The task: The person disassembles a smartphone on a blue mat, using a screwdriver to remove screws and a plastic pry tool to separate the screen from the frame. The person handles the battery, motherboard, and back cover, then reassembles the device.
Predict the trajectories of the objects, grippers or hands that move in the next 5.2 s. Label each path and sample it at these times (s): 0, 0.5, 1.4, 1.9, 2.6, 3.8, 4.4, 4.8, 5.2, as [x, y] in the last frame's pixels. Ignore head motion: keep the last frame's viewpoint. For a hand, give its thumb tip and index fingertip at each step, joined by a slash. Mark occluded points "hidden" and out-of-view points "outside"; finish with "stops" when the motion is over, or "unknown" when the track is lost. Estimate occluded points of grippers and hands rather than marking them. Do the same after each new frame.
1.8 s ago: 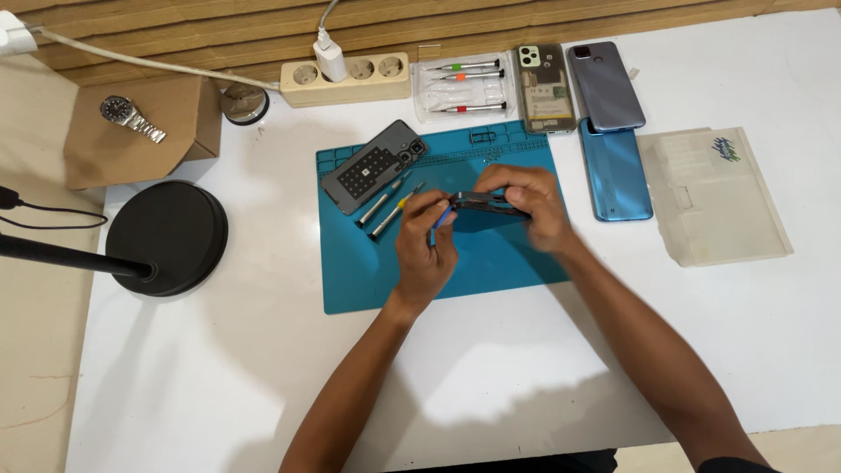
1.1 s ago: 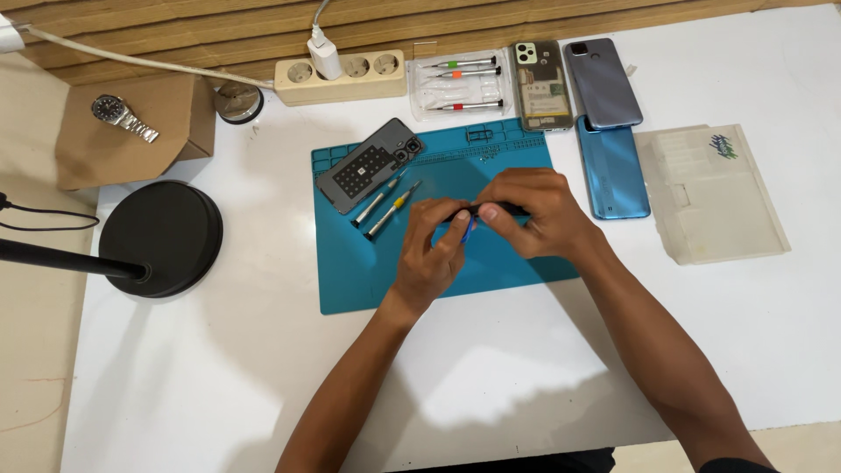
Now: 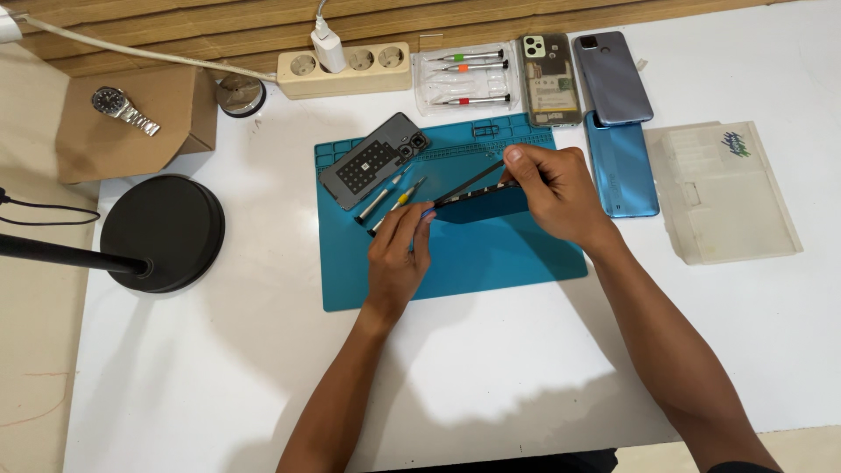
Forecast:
smartphone body with battery and screen: [484, 202] [485, 201] [486, 195] [494, 188] [507, 205] [449, 239] [449, 251] stops
black phone midframe: [478, 179] [479, 177] [479, 168] [488, 161] [508, 177] [510, 157] [505, 157] [495, 165] [493, 168]
blue plastic pry pick: [426, 217] [427, 216] [422, 212] [420, 210] hidden [396, 210] stops
left hand: [433, 217]/[431, 205] [433, 215]/[429, 204] [420, 210]/[418, 198] [431, 212]/[427, 202] [446, 215]/[413, 193] [451, 230]/[435, 200] [456, 247]/[446, 211] [456, 232]/[447, 205] [460, 198]/[466, 180]
right hand: [510, 152]/[507, 185] [512, 150]/[510, 184] [522, 136]/[530, 185] [549, 121]/[527, 161] [586, 160]/[555, 184] [474, 238]/[495, 233] [469, 233]/[489, 227] [463, 243]/[480, 233] [459, 249]/[477, 237]

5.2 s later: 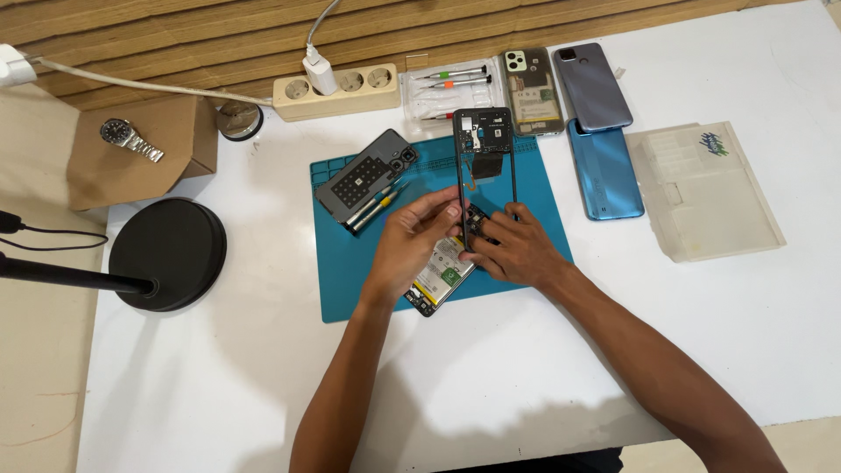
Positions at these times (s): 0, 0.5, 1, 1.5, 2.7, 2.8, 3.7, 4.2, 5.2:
black phone midframe: [486, 177] [482, 182] [475, 183] [452, 161] stops
right hand: [457, 258]/[474, 246] [458, 275]/[480, 264] [461, 277]/[468, 266] [466, 254]/[466, 222] [512, 217]/[480, 197] [513, 217]/[479, 199] [510, 215]/[480, 198] [508, 216]/[477, 199] [516, 211]/[484, 194]

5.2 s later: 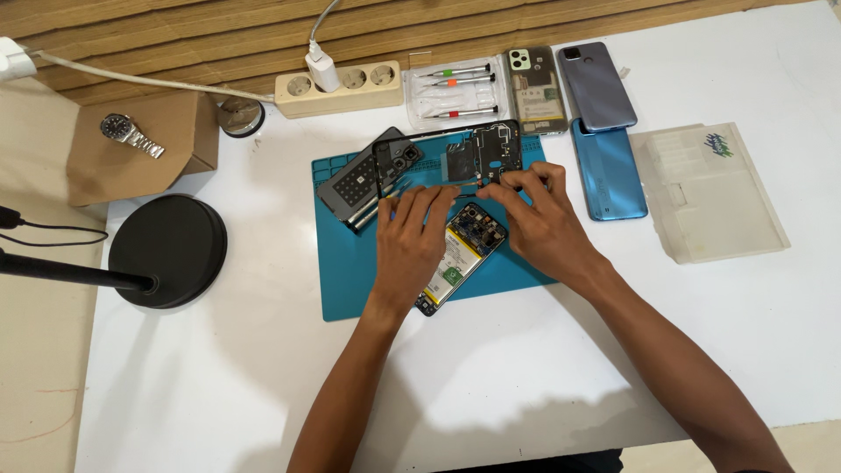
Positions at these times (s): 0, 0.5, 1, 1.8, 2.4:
black phone midframe: [448, 160] [454, 168] [451, 159] [554, 206] [551, 198]
left hand: [440, 211]/[453, 191] [454, 207]/[458, 194] [447, 215]/[462, 194] [457, 217]/[451, 203] [448, 220]/[445, 203]
right hand: [518, 210]/[486, 193] [503, 197]/[500, 175] [525, 173]/[523, 152] [581, 147]/[577, 139] [555, 136]/[540, 132]

